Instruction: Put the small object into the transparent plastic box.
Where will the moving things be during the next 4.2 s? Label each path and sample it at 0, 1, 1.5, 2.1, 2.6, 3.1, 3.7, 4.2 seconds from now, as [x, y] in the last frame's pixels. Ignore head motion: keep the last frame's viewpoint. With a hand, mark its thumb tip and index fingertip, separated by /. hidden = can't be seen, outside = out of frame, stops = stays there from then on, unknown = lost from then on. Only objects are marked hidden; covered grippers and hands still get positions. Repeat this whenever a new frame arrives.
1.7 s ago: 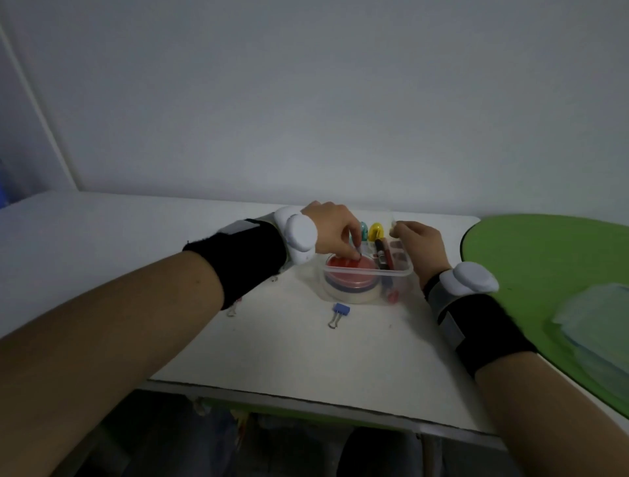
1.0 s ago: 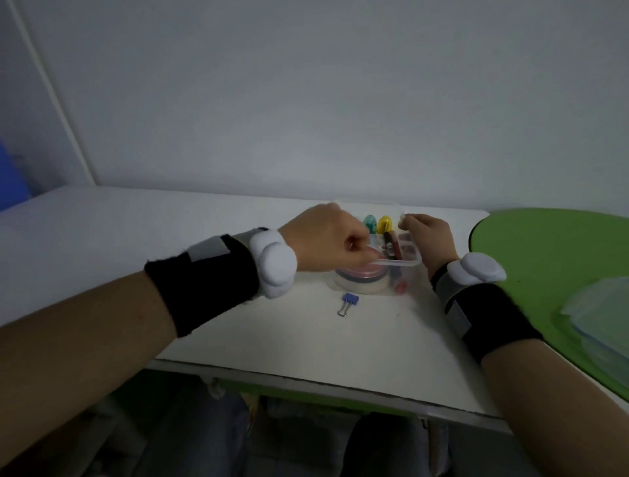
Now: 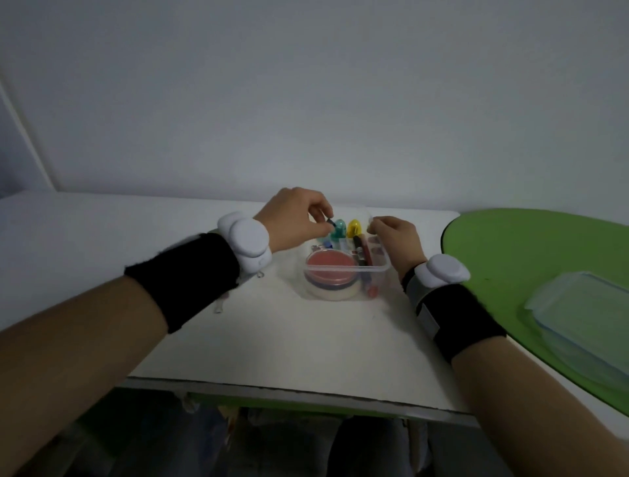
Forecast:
transparent plastic box: [344, 259] [289, 246] stops
blue binder clip: [329, 221] [276, 239] stops
pink binder clip: [260, 274] [260, 274] [239, 269] [245, 211] [194, 270] [197, 278] [210, 244] [261, 237]
left hand: [333, 227]/[333, 218] [256, 265]/[253, 253] [241, 261]/[246, 258] [242, 206]/[243, 202] [225, 236]/[230, 237] [207, 276]/[213, 265] [209, 245]/[210, 241] [255, 204]/[253, 206]
right hand: [371, 225]/[366, 232] [319, 224]/[312, 225] [319, 223]/[312, 220] [318, 222]/[310, 213] [314, 223]/[307, 216] [315, 221]/[308, 214] [315, 222]/[307, 217] [314, 223]/[307, 220]

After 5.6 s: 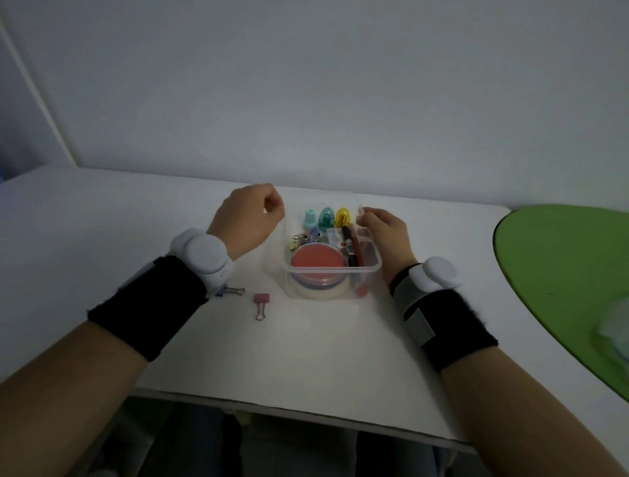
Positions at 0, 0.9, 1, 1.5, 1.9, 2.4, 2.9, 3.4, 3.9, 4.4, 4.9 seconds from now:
blue binder clip: [225, 291] [246, 257] [257, 221] hidden hidden hidden hidden hidden hidden hidden hidden
pink binder clip: [261, 302] [261, 302] [261, 302] [261, 302] [261, 302] [263, 310] [263, 309] [266, 200] hidden hidden hidden
left hand: [282, 204]/[281, 207] [247, 270]/[243, 262] [260, 230]/[251, 224] [310, 204]/[296, 210] [269, 249]/[261, 260] [273, 291]/[266, 286] [261, 311]/[265, 304] [261, 209]/[257, 209] [302, 211]/[303, 191] [284, 204]/[291, 184] [277, 206]/[273, 182]

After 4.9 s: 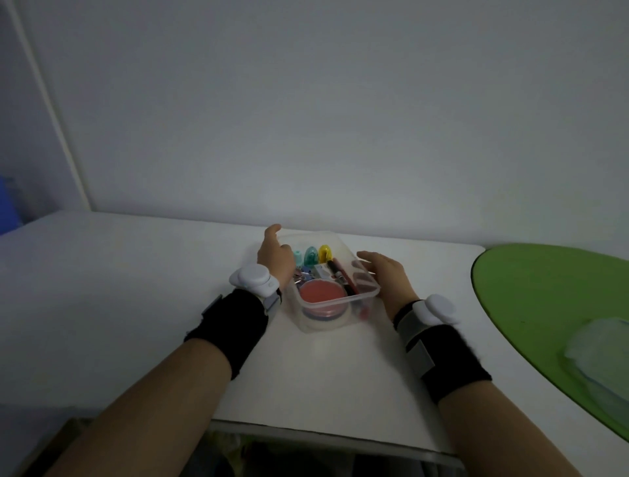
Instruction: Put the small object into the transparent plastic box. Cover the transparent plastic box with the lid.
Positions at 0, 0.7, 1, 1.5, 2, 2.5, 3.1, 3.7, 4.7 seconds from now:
transparent plastic box: [325, 282] [356, 290] [367, 293] [354, 308] stops
clear lid with blue rim: [602, 362] [602, 362] [602, 362] [602, 362] outside [494, 271] [366, 265] [368, 246] [354, 273]
left hand: [280, 246]/[276, 225] [296, 255]/[295, 262] [308, 262]/[302, 271] [334, 266]/[324, 263] [356, 272]/[342, 268] [329, 275]/[325, 277] [305, 230]/[311, 246] [325, 227]/[301, 219] [301, 259]/[285, 255]
right hand: [362, 258]/[354, 259] [401, 265]/[406, 267] [425, 264]/[425, 270] [506, 334]/[524, 322] [581, 374]/[596, 367] [516, 271]/[516, 271] [414, 268]/[404, 263] [413, 267]/[418, 255] [412, 273]/[411, 265]

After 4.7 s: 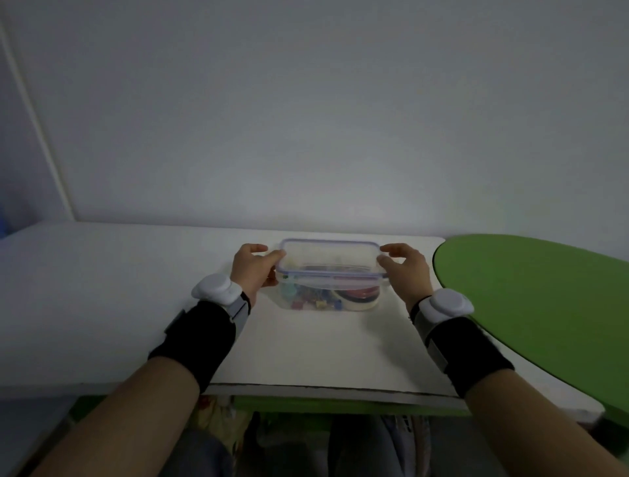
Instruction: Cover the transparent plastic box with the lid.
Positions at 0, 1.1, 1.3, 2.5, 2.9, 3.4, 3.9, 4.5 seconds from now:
transparent plastic box: [329, 285] [329, 285] [329, 285] [323, 260] stops
clear lid with blue rim: [330, 259] [327, 249] [326, 246] [329, 249] [326, 239] stops
left hand: [284, 249]/[269, 247] [283, 242]/[282, 254] [284, 240]/[283, 256] [296, 239]/[296, 233] [304, 237]/[294, 235] [300, 242]/[297, 242] [304, 238]/[307, 227] [309, 234]/[310, 224]
right hand: [379, 257]/[378, 250] [372, 247]/[377, 247] [371, 243]/[373, 242] [369, 232]/[366, 244] [348, 240]/[350, 242] [343, 245]/[343, 243] [358, 221]/[337, 229] [362, 223]/[334, 233]

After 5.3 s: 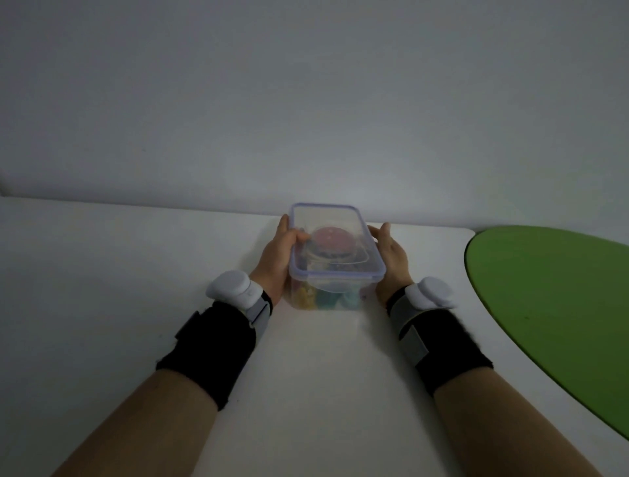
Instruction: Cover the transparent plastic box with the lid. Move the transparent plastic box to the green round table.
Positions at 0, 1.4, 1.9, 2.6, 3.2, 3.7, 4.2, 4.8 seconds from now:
transparent plastic box: [333, 265] [326, 272] [338, 267] [338, 218] [473, 238] [576, 235] [600, 238] [563, 228]
clear lid with blue rim: [333, 240] [330, 244] [338, 241] [338, 206] [471, 223] [576, 225] [600, 231] [565, 221]
left hand: [306, 234]/[307, 215] [258, 236]/[259, 247] [284, 247]/[278, 244] [289, 203]/[295, 209] [434, 214]/[412, 223] [542, 218]/[508, 225] [585, 229]/[555, 231] [550, 219]/[534, 216]
right hand: [387, 222]/[357, 229] [364, 249]/[377, 238] [406, 251]/[413, 250] [379, 210]/[379, 215] [536, 221]/[520, 237] outside/[628, 237] outside [612, 227]/[596, 230]

